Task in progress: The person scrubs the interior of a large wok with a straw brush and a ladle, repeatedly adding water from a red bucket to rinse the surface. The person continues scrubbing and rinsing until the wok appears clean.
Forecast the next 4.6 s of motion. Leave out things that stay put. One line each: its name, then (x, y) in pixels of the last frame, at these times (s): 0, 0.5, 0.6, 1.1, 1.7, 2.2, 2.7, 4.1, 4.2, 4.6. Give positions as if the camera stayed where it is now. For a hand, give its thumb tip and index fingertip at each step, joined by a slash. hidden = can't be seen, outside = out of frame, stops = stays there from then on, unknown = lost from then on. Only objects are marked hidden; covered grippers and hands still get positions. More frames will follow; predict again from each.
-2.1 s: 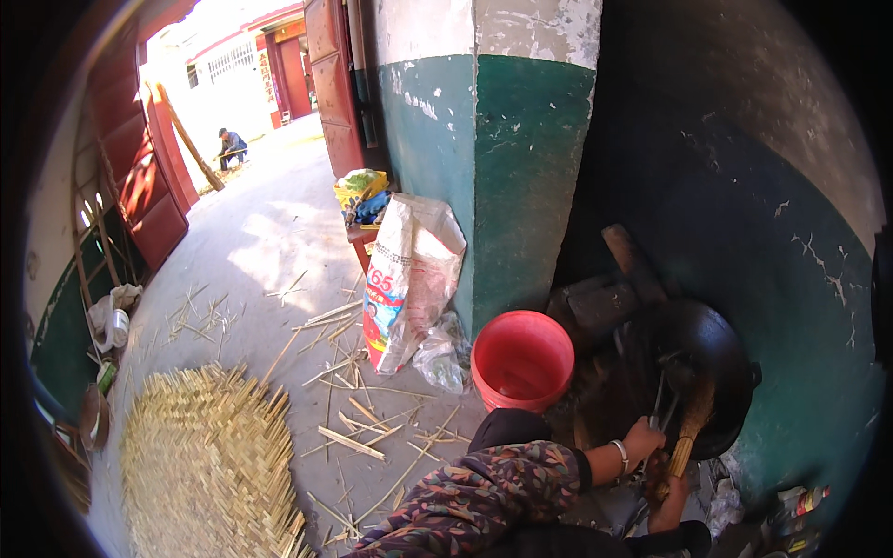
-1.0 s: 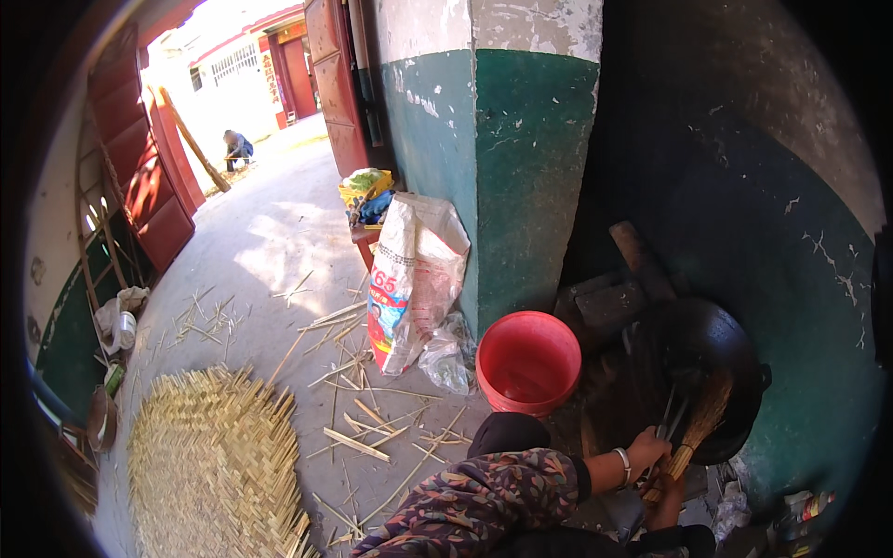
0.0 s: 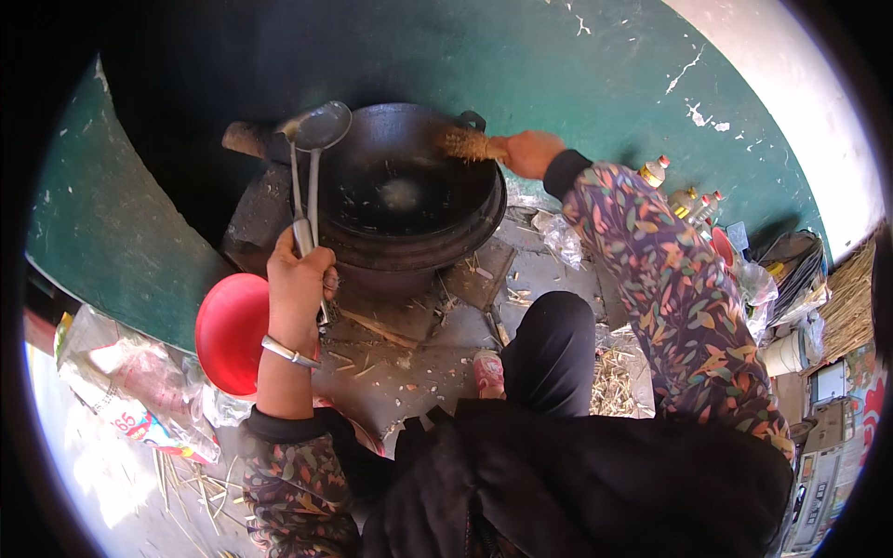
straw brush: (472, 145) (440, 158) (469, 168) (456, 201) (444, 150) (407, 153) (368, 166) (440, 136) (416, 150) (440, 140)
metal ladle and spatula: (306, 202) (285, 220) (275, 222) (268, 224) (289, 207) (277, 213) (266, 217) (254, 238) stops
left hand: (329, 251)/(322, 230) (303, 262)/(299, 252) (297, 266)/(293, 254) (292, 264)/(288, 257) (306, 253)/(303, 246) (294, 271)/(288, 253) (287, 279)/(280, 265) (275, 289)/(270, 275) stops
right hand: (510, 157)/(502, 144) (463, 166)/(458, 162) (481, 175)/(477, 174) (481, 197)/(471, 200) (478, 175)/(477, 173) (435, 184)/(439, 179) (411, 191)/(403, 176) (465, 156)/(462, 147) (448, 176)/(444, 165) (472, 162)/(467, 150)

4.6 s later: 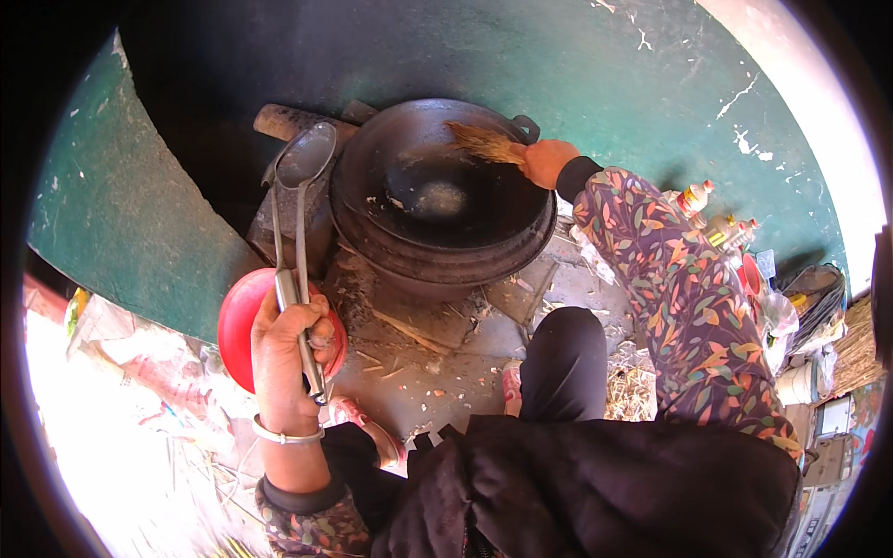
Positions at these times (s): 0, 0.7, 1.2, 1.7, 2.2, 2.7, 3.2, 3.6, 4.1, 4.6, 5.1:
straw brush: (493, 145) (322, 169) (228, 183) (363, 104) (420, 203) (415, 194) (439, 212) (467, 227) (463, 233) (473, 135) (504, 139)
metal ladle and spatula: (290, 248) (203, 296) (179, 334) (195, 340) (246, 279) (268, 259) (293, 246) (276, 254) (285, 249) (274, 254) (279, 254)
left hand: (311, 308)/(307, 291) (240, 354)/(233, 325) (232, 399)/(219, 374) (233, 372)/(235, 360) (266, 317)/(267, 311) (284, 305)/(285, 297) (303, 277)/(305, 276) (287, 284)/(290, 280) (294, 279)/(295, 272) (291, 293)/(292, 285) (292, 294)/(292, 285)
right hand: (525, 172)/(519, 158) (344, 167)/(335, 167) (242, 195)/(241, 183) (403, 125)/(407, 105) (466, 210)/(451, 198) (479, 211)/(455, 184) (493, 221)/(475, 208) (507, 234)/(488, 226) (500, 255)/(484, 239) (505, 181)/(500, 156) (539, 178)/(523, 155)

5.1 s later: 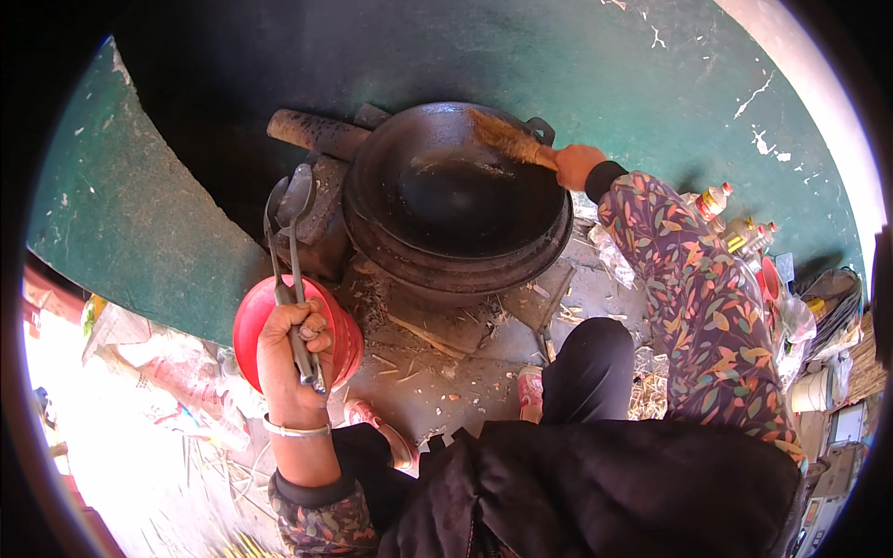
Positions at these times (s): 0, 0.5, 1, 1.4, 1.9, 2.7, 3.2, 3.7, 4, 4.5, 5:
straw brush: (516, 144) (372, 196) (288, 164) (477, 209) (497, 245) stops
metal ladle and spatula: (287, 268) (255, 292) (273, 273) (423, 222) (434, 228) (452, 238) stops
red bucket: (296, 335) (296, 335) (296, 335) (296, 335) (296, 335) (305, 322) (302, 326) (314, 317) (310, 336) (264, 337) (247, 240)
translucent pink plastic water scoop: hidden hidden hidden hidden hidden (310, 358) (310, 358) (310, 358) (310, 376) (286, 358) (338, 198)
left hand: (303, 306)/(303, 296) (279, 315)/(280, 307) (318, 292)/(313, 285) (452, 260)/(444, 251) (474, 226)/(467, 241) (279, 343)/(257, 349) (273, 363)/(273, 364) (264, 337)/(255, 340) (245, 336)/(236, 343) (194, 342)/(187, 359) (157, 234)/(153, 255)
right hand: (553, 182)/(536, 159) (408, 221)/(399, 200) (332, 178)/(328, 161) (514, 197)/(503, 200) (564, 228)/(544, 222) (577, 306)/(573, 284) (519, 356)/(510, 336) (394, 379)/(379, 354) (353, 372)/(342, 348) (356, 360)/(345, 355) (463, 280)/(436, 264)

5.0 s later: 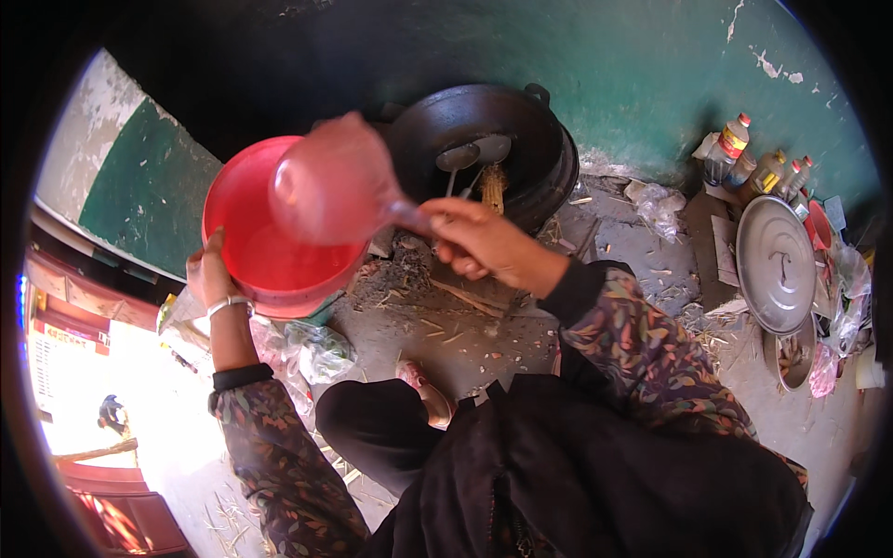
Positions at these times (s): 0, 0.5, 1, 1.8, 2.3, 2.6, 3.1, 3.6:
red bucket: (279, 227) (310, 146) (320, 121) (337, 97) (261, 177) (265, 282) (337, 295) (347, 307)
translucent pink plastic water scoop: (342, 184) (489, 127) (482, 137) (484, 142) (471, 127) (330, 232) (353, 311) (369, 313)
left hand: (209, 231)/(208, 248) (258, 131)/(229, 149) (297, 105)/(261, 111) (352, 107)/(320, 92) (206, 187)/(186, 221) (224, 291)/(229, 308) (302, 305)/(299, 324) (319, 323)/(311, 330)
right hand: (429, 225)/(414, 218) (557, 186)/(543, 179) (556, 186)/(542, 184) (557, 188)/(544, 183) (542, 188)/(532, 178) (437, 263)/(426, 239) (379, 316)/(374, 298) (474, 346)/(468, 329)

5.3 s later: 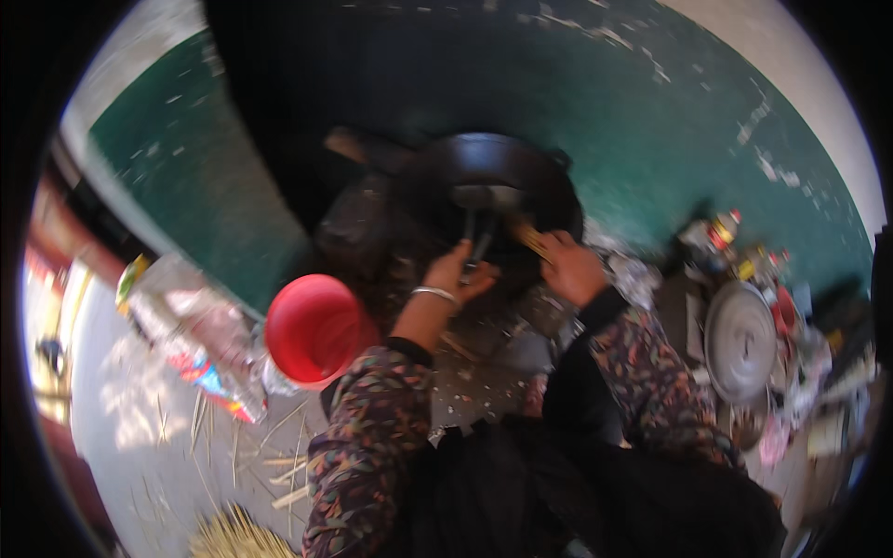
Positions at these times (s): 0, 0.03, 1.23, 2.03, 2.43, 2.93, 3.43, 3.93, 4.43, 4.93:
straw brush: (527, 234) (530, 233) (522, 190) (532, 194) (504, 136) (548, 154) (519, 188) (517, 232) (569, 203) (460, 211)
metal ladle and spatula: (477, 230) (480, 227) (468, 218) (423, 188) (431, 172) (402, 176) (397, 180) (400, 185) (385, 188) (389, 191)
left hand: (472, 238)/(485, 252) (468, 237)/(482, 251) (457, 285)/(448, 280) (419, 280)/(410, 268) (426, 269)/(420, 260) (404, 270)/(400, 265) (399, 261)/(395, 257) (403, 255)/(401, 255) (392, 255)/(389, 255) (393, 255)/(391, 256)
right hand: (554, 262)/(547, 236) (556, 260)/(551, 236) (555, 228)/(546, 209) (570, 192)/(557, 181) (538, 148)/(533, 140) (578, 182)/(579, 164) (562, 197)/(548, 179) (549, 221)/(536, 215) (603, 199)/(591, 190) (491, 211)/(482, 203)

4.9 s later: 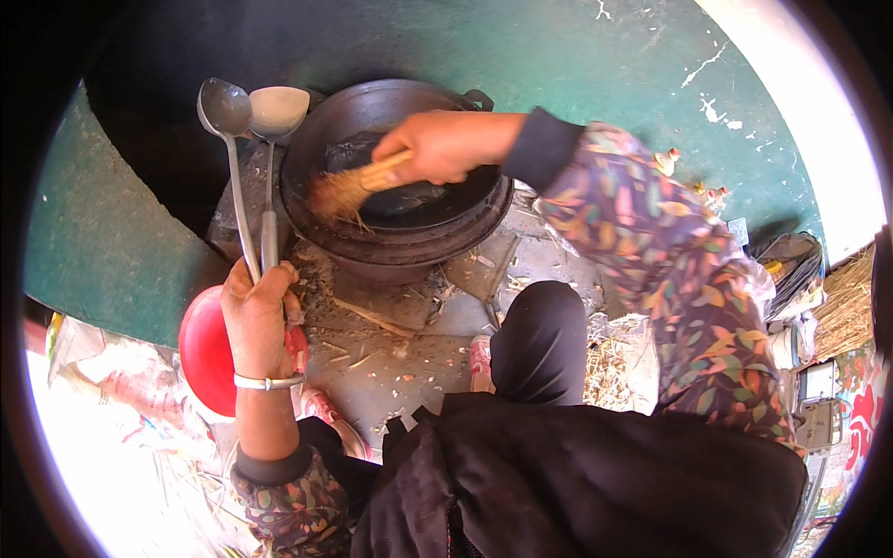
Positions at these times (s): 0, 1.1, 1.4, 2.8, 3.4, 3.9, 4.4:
straw brush: (357, 184) (444, 156) (345, 175) (368, 187) (346, 156) (485, 127) (417, 109)
metal ladle and spatula: (254, 193) (235, 207) (236, 200) (244, 195) (249, 195) (252, 200) (262, 196)
left hand: (285, 265)/(283, 266) (268, 273)/(266, 273) (267, 270)/(264, 270) (275, 268)/(276, 263) (280, 257)/(282, 259) (284, 265)/(283, 267) (290, 263)/(290, 267)
right hand: (397, 179)/(384, 169) (475, 151)/(462, 143) (372, 167)/(370, 160) (420, 211)/(412, 206) (392, 179)/(384, 168) (519, 121)/(514, 111) (458, 102)/(447, 93)

